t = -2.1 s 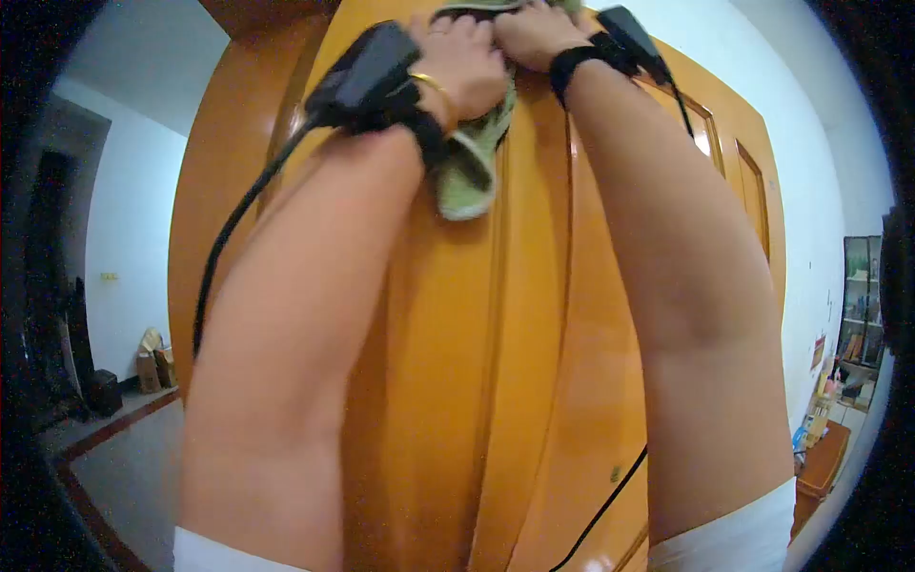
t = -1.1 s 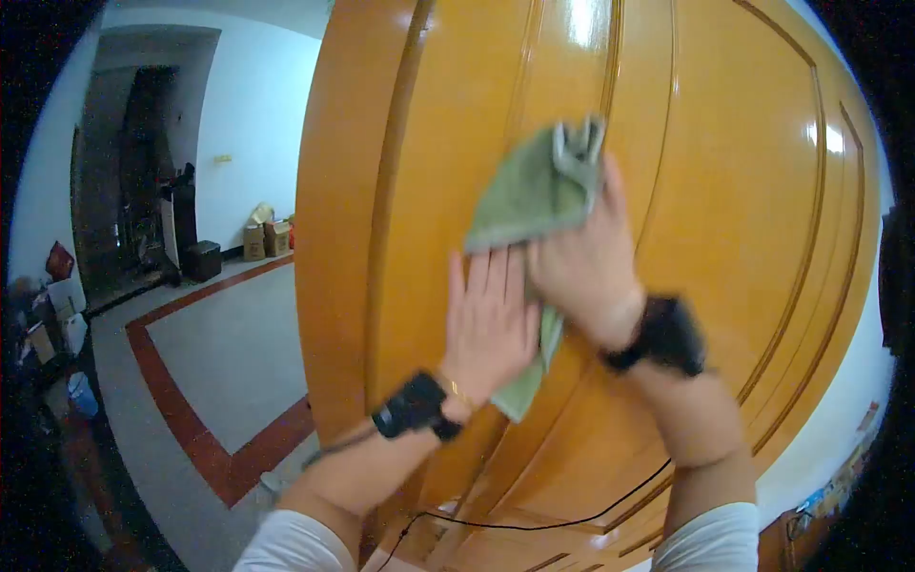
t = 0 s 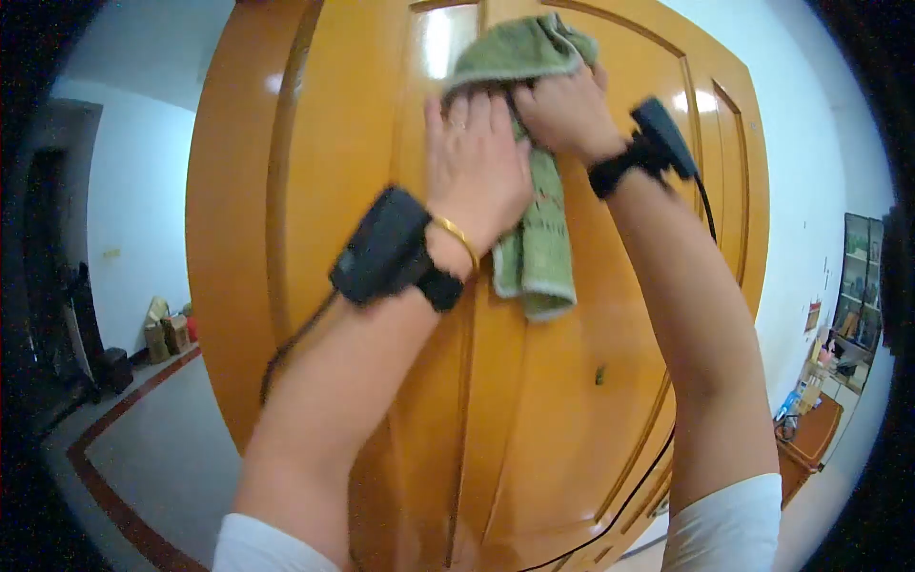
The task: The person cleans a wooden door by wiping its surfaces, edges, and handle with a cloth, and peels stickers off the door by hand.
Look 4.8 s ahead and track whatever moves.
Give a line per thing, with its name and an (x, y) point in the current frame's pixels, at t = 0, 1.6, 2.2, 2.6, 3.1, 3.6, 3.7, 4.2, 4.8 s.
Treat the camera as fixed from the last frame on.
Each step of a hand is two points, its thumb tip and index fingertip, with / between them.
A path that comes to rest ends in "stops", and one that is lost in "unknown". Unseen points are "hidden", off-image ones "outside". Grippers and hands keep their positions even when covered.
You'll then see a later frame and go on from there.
green cleaning cloth: (536, 150) (566, 512) (518, 338) (498, 438) (491, 558) (654, 398) (692, 301) (701, 197) (664, 476)
left hand: (524, 142)/(495, 94) (526, 539)/(533, 522) (512, 282)/(507, 238) (468, 477)/(461, 446) (486, 571)/(479, 554) (630, 436)/(626, 408) (674, 346)/(670, 313) (711, 160)/(697, 143) (640, 497)/(646, 475)
right hand: (518, 81)/(515, 57) (576, 520)/(569, 499) (546, 232)/(552, 195) (494, 444)/(491, 414) (517, 570)/(504, 552) (658, 406)/(661, 378) (694, 302)/(697, 272) (711, 142)/(707, 138) (662, 478)/(664, 457)

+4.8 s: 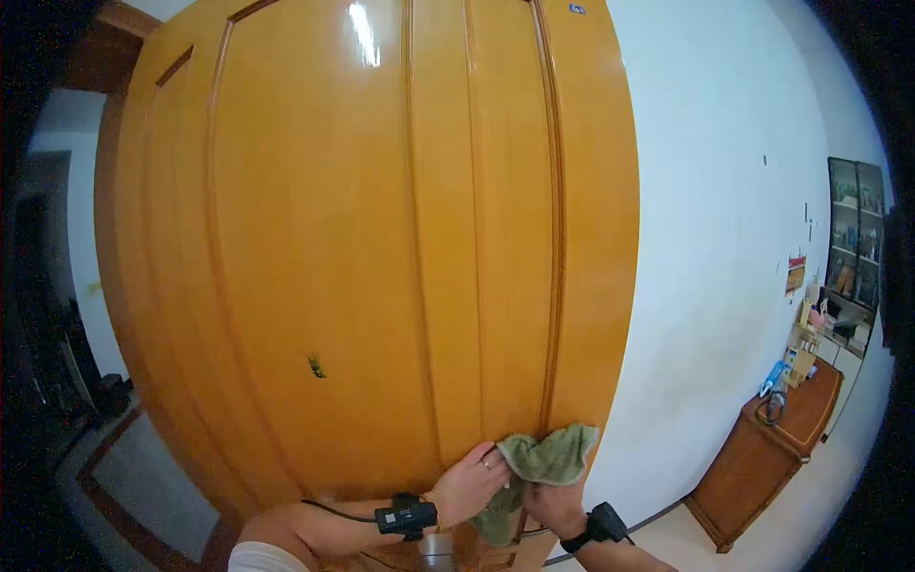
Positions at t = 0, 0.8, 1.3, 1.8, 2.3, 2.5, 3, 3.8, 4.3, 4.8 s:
green cleaning cloth: (532, 465) (554, 112) (553, 13) hidden hidden hidden hidden hidden hidden hidden
left hand: (494, 486)/(508, 460) (535, 123)/(525, 73) (330, 237)/(285, 157) (214, 521)/(97, 428) unknown
right hand: (532, 466)/(533, 440) (562, 86)/(567, 62) (536, 10)/(551, 7) unknown

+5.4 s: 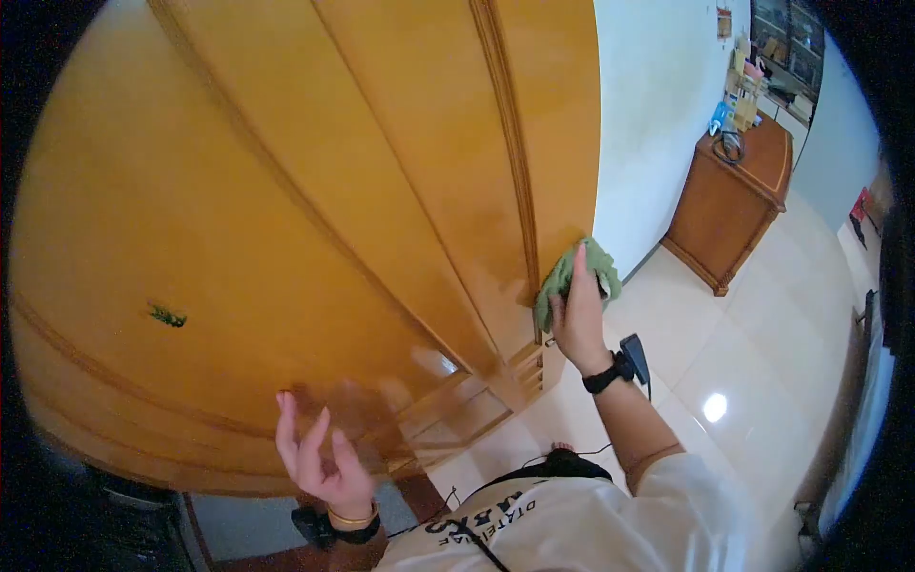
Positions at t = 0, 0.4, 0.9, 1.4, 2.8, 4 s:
green cleaning cloth: (575, 283) (574, 285) (591, 289) (570, 305) (518, 360) (513, 361)
left hand: (334, 435)/(326, 413) (318, 479)/(314, 459) (339, 474)/(336, 454) (361, 424)/(358, 402) (321, 364)/(255, 338) (317, 360)/(241, 344)
right hand: (561, 296)/(586, 246) (577, 268)/(592, 246) (608, 270)/(599, 256) (593, 288)/(577, 286) (510, 362)/(519, 345) (494, 374)/(507, 348)

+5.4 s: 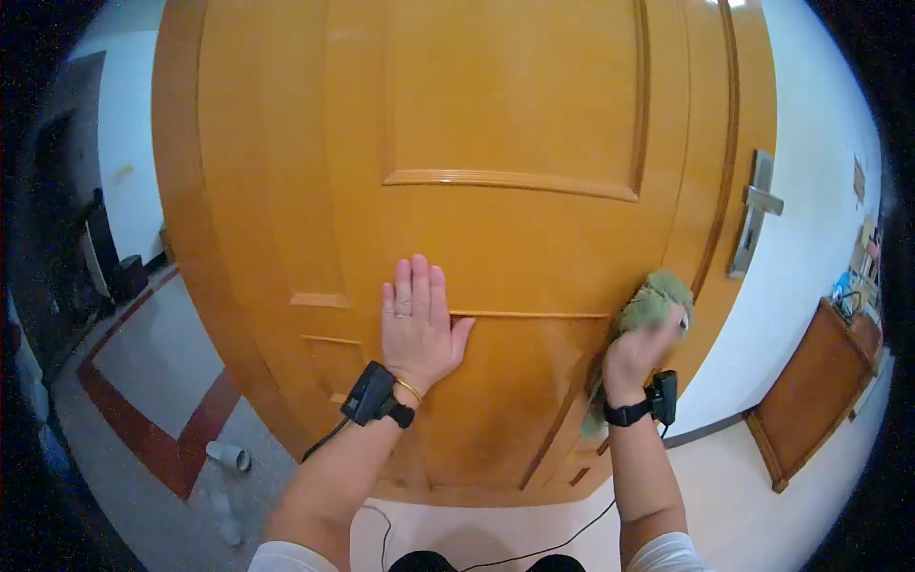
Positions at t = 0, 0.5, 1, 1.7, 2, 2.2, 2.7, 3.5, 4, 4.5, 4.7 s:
green cleaning cloth: (650, 312) (532, 180) (648, 223) (479, 178) (419, 231) (446, 235) (456, 250) (443, 327) (336, 293) (331, 304) (326, 304)
left hand: (463, 321)/(429, 267) (460, 320)/(439, 273) (444, 316)/(433, 270) (453, 323)/(426, 280) (467, 325)/(441, 283) (471, 325)/(454, 277) (471, 317)/(452, 270) (397, 360)/(365, 329) (336, 290)/(314, 268) (327, 301)/(311, 286) (329, 310)/(314, 290)
right hand: (640, 305)/(648, 289) (477, 182)/(482, 175) (638, 214)/(639, 181) (447, 185)/(435, 119) (407, 214)/(390, 144) (428, 218)/(387, 172) (445, 210)/(426, 174) (472, 374)/(473, 306) (523, 403)/(507, 398) (508, 420)/(499, 420) (462, 433)/(454, 435)

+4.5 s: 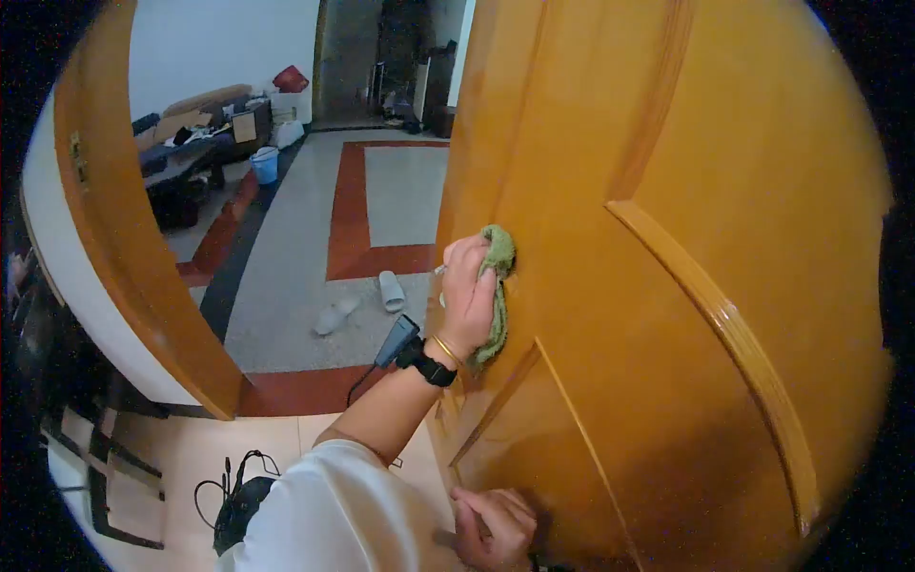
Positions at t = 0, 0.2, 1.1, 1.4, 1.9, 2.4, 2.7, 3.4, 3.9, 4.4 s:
green cleaning cloth: (493, 279) (490, 274) (465, 241) (458, 275) (468, 316) (510, 343) (473, 413) (455, 359) (459, 352) (443, 370)
left hand: (491, 273)/(492, 249) (488, 281)/(491, 254) (459, 248)/(457, 225) (455, 257)/(461, 242) (464, 321)/(472, 306) (520, 374)/(516, 354) (482, 432)/(488, 415) (461, 359)/(464, 344) (460, 354)/(467, 343) (446, 367)/(448, 360)
right hand: (462, 506)/(462, 498) (449, 468)/(446, 461) (414, 401)/(415, 397) (399, 455)/(398, 450) (380, 508)/(379, 507) (397, 515)/(394, 515) (389, 522)/(388, 522) (388, 510)/(391, 512) (439, 405)/(444, 394) (429, 381)/(437, 362)

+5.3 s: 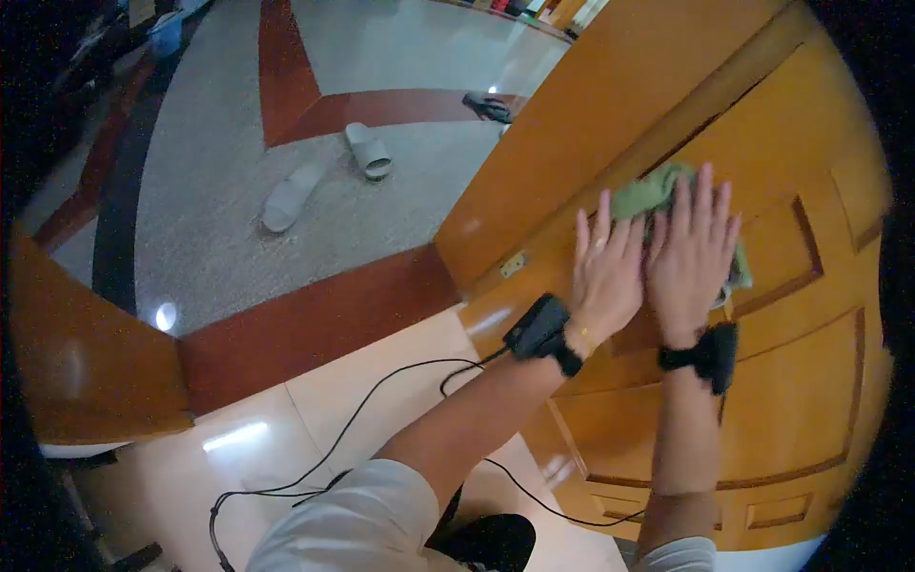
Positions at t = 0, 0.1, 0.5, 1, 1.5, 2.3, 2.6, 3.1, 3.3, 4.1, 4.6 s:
green cleaning cloth: (665, 212) (624, 246) (492, 302) (490, 379) (534, 360) (532, 382) (518, 362) (594, 310) (586, 325) (597, 328) (606, 333)
left hand: (642, 252)/(638, 216) (595, 291)/(591, 258) (504, 348)/(500, 318) (480, 399)/(482, 382) (519, 382)/(528, 357) (517, 397)/(529, 381) (506, 372)/(516, 359) (571, 340)/(591, 311) (565, 351)/(581, 328) (576, 346)/(596, 319) (590, 368)/(610, 342)
right hand: (669, 214)/(688, 178) (611, 258)/(628, 222) (482, 320)/(486, 297) (477, 393)/(481, 381) (536, 402)/(542, 380) (532, 404)/(541, 389) (518, 385)/(523, 373) (590, 342)/(607, 320) (584, 363)/(594, 346) (610, 345)/(618, 332) (606, 361)/(614, 353)

